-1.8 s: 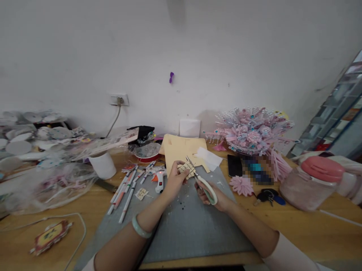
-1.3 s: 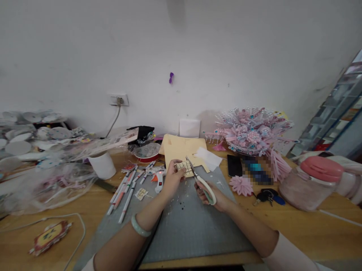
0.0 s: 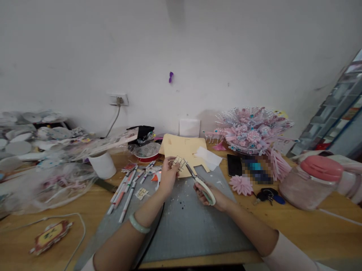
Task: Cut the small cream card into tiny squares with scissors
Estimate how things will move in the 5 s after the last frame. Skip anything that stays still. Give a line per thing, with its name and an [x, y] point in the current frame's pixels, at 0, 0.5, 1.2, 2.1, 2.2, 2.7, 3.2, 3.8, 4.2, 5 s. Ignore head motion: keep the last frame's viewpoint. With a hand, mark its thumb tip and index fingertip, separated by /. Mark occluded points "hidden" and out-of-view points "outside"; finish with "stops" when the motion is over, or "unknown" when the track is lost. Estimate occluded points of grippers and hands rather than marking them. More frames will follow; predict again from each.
small cream card with grid pattern: [179, 163] [181, 165] [187, 169] [191, 171] [191, 170] [190, 170] [188, 171] [181, 167] [182, 165] [182, 164]
left hand: [180, 162]/[176, 160] [181, 163]/[177, 160] [189, 168]/[182, 167] [193, 168]/[190, 173] [193, 168]/[191, 173] [192, 169]/[189, 173] [188, 168]/[185, 170] [184, 165]/[181, 166] [181, 160]/[180, 162] [189, 165]/[187, 173]

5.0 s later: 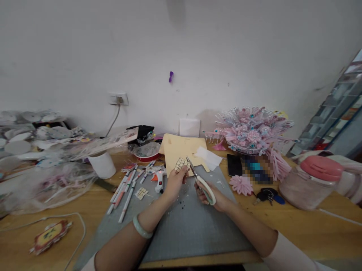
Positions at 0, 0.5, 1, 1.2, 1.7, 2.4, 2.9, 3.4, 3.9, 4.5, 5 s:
left hand: [189, 165]/[187, 173] [186, 163]/[183, 172] [183, 161]/[179, 168] [182, 161]/[179, 166] [180, 160]/[178, 159] [180, 160]/[178, 161] [184, 165]/[182, 172] [190, 169]/[189, 177] [184, 164]/[186, 162] [182, 164]/[179, 170] [184, 164]/[179, 171]

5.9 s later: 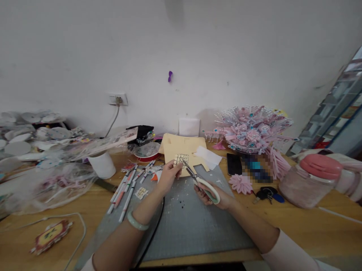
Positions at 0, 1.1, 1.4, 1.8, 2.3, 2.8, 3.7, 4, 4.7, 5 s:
small cream card with grid pattern: [181, 160] [182, 166] [183, 168] [183, 167] [183, 165] [182, 165] [182, 165] [181, 164] stops
left hand: [184, 164]/[179, 170] [189, 167]/[190, 176] [190, 166]/[190, 178] [190, 166]/[189, 178] [189, 166]/[190, 176] [187, 166]/[188, 173] [186, 167]/[186, 174] [186, 169]/[184, 177] [183, 167]/[181, 171] [183, 165]/[179, 170]

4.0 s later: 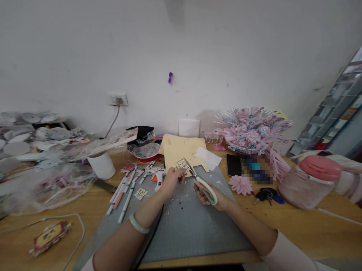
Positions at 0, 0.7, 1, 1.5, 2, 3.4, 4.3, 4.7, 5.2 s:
left hand: [186, 169]/[184, 177] [183, 167]/[181, 171] [183, 166]/[179, 171] [182, 163]/[179, 169] [182, 161]/[179, 167] [184, 165]/[180, 170] [186, 169]/[183, 175] [190, 170]/[188, 175] [186, 171]/[178, 176]

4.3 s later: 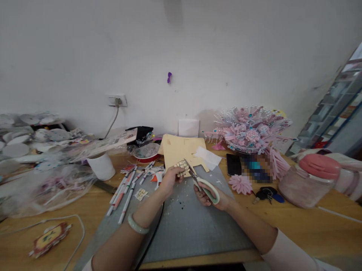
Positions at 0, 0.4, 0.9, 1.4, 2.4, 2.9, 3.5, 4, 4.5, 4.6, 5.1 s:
left hand: [186, 169]/[183, 174] [190, 169]/[188, 175] [186, 170]/[178, 176] [193, 169]/[189, 177] [193, 168]/[193, 184] [193, 168]/[190, 179] [193, 170]/[190, 177] [189, 169]/[187, 175] unknown

